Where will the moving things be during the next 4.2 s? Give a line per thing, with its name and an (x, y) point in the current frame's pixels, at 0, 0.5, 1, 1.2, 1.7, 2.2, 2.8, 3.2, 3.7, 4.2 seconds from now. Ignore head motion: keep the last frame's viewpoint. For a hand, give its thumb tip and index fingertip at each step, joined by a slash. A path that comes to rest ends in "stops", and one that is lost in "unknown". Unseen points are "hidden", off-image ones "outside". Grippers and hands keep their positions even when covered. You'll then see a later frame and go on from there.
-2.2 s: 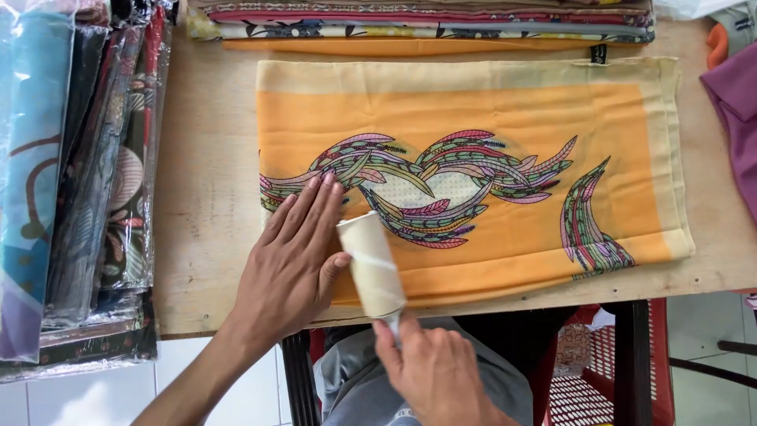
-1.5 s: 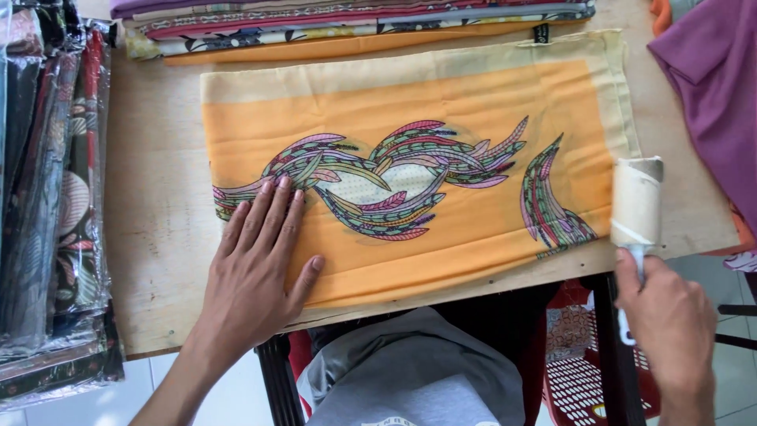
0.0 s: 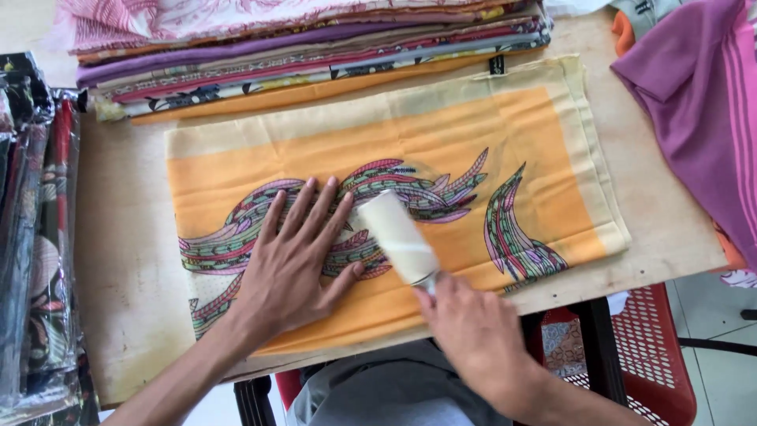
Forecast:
lint roller with white handle: (405, 248) (608, 178) (420, 196) (532, 140) (394, 185) (579, 88) (484, 137) (527, 112) (499, 131) (395, 137)
left hand: (364, 266)/(351, 191) (365, 267)/(351, 192) (376, 204)/(351, 135) (376, 205)/(349, 134) (359, 189)/(331, 126) (360, 193)/(325, 123) (348, 182)/(319, 115) (345, 185)/(316, 117) (346, 185)/(318, 116) (266, 169)/(240, 116)
right hand: (415, 295)/(446, 298) (594, 216)/(621, 240) (435, 238)/(462, 241) (526, 178)/(558, 216) (405, 225)/(436, 230) (572, 123)/(599, 147) (480, 177)/(514, 206) (518, 153)/(552, 187) (495, 169)/(528, 198) (414, 181)/(434, 186)

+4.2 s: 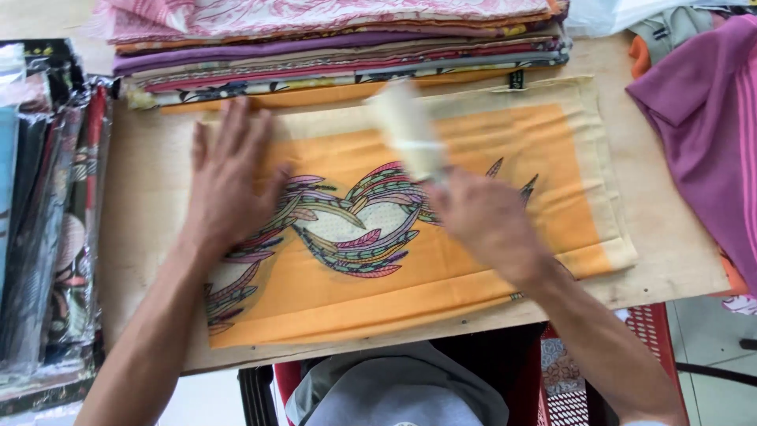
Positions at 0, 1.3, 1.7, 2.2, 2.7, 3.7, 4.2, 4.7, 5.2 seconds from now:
lint roller with white handle: (414, 142) (332, 306) (395, 296) (636, 241) (459, 282) (497, 199) (486, 181) (566, 122) (431, 197)
left hand: (289, 165)/(268, 112) (253, 205)/(239, 174) (321, 268)/(300, 205) (325, 273)/(297, 205) (350, 289)/(333, 213) (394, 233)/(386, 161) (398, 223)/(383, 155) (395, 200)/(374, 131) (381, 187)/(366, 123)
right hand: (429, 185)/(448, 192) (341, 357)/(369, 355) (399, 342)/(427, 338) (622, 276)/(645, 307) (466, 326)/(497, 324) (496, 241)/(529, 261) (484, 224)/(519, 239) (557, 154)/(588, 188) (444, 238)/(473, 242)

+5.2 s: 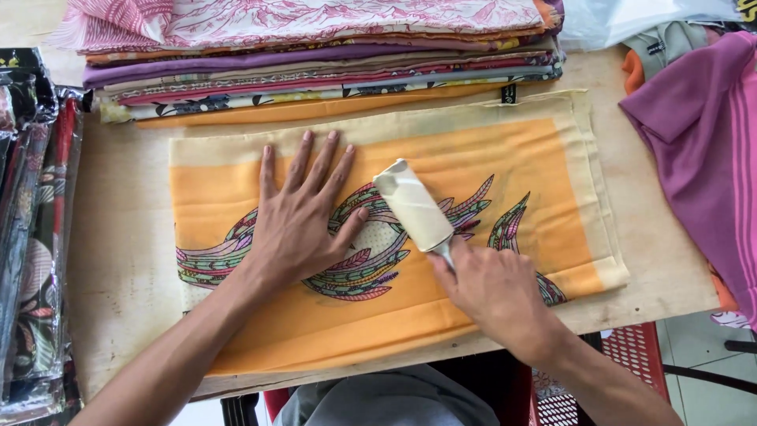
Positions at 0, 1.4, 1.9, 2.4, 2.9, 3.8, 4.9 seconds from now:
lint roller with white handle: (421, 217) (584, 133) (527, 143) (592, 126) (511, 184) (601, 170) (518, 265)
left hand: (368, 210)/(353, 143) (368, 213)/(351, 145) (464, 204)/(467, 146) (470, 197)/(467, 128) (472, 217)/(459, 137) (477, 239)/(465, 153) (485, 284)/(487, 190)
right hand: (434, 259)/(465, 263) (573, 173)/(587, 197) (517, 178)/(538, 203) (586, 161)/(604, 186) (510, 224)/(536, 243) (592, 206)/(609, 232) (519, 309)/(547, 322)

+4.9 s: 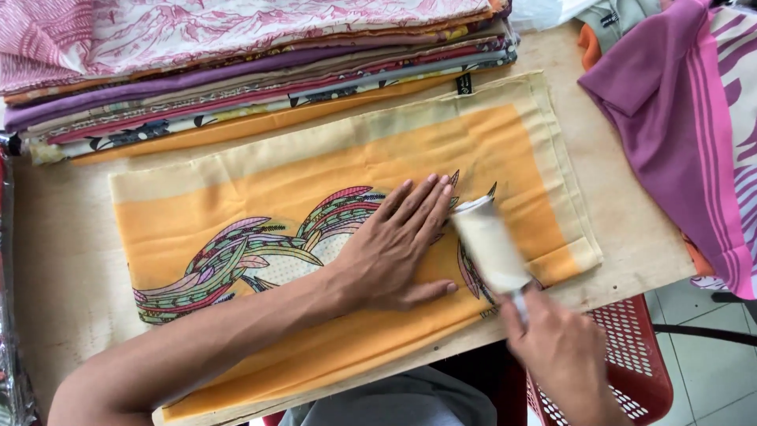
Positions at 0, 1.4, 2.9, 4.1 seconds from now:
lint roller with white handle: (497, 258) (402, 227) outside outside
left hand: (460, 288)/(451, 192) (267, 207)/(267, 172) (151, 166)/(118, 170) (145, 170)/(117, 172)
right hand: (502, 303)/(531, 312) (418, 278)/(446, 272) (257, 420)/(275, 392) (257, 423)/(273, 393)

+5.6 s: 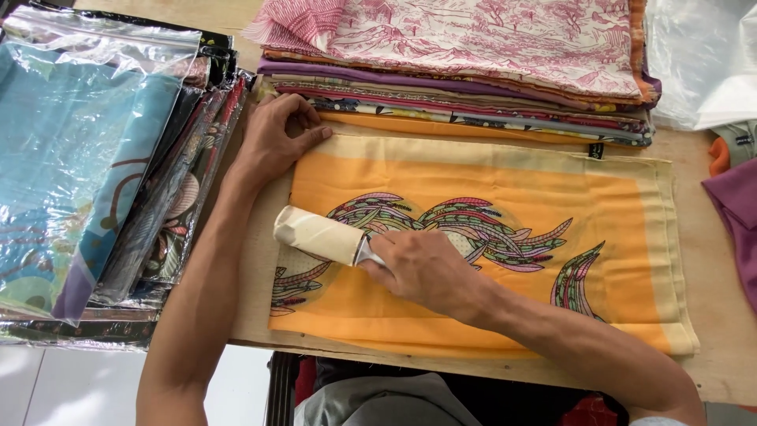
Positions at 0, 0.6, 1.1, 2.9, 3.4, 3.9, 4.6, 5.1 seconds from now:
lint roller with white handle: (331, 240) (337, 235) (321, 313) (428, 204) (428, 204) (428, 204) (427, 210) (419, 209)
left hand: (330, 134)/(314, 122) (330, 132)/(314, 126) (331, 131)/(314, 127) outside outside outside (403, 179)/(401, 177) (376, 168)/(372, 175)
right hand: (364, 266)/(384, 261) (374, 261)/(388, 255) (358, 339)/(377, 328) unknown

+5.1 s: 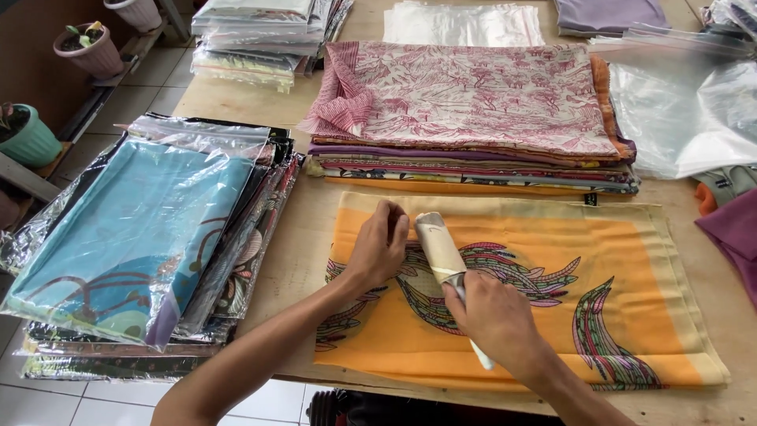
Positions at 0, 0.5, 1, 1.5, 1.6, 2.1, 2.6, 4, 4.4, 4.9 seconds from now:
lint roller with white handle: (444, 257) (474, 245) (561, 241) (527, 230) (591, 231) (429, 251) (648, 241) (490, 242) (523, 242) (586, 260)
left hand: (407, 218)/(403, 224) (398, 223)/(390, 214) (394, 215)/(377, 206) (384, 217)/(377, 207) (385, 218)/(377, 207) (422, 233)/(414, 199) (428, 252)/(419, 205) (413, 229)/(406, 193) (427, 251)/(423, 207) (441, 264)/(439, 218)
right hand: (443, 288)/(466, 297) (462, 278)/(484, 302) (543, 267)/(565, 297) (521, 260)/(540, 289) (580, 257)/(597, 294) (442, 276)/(464, 291) (630, 262)/(660, 300) (488, 281)/(500, 298) (520, 270)/(531, 298) (583, 291)/(607, 325)

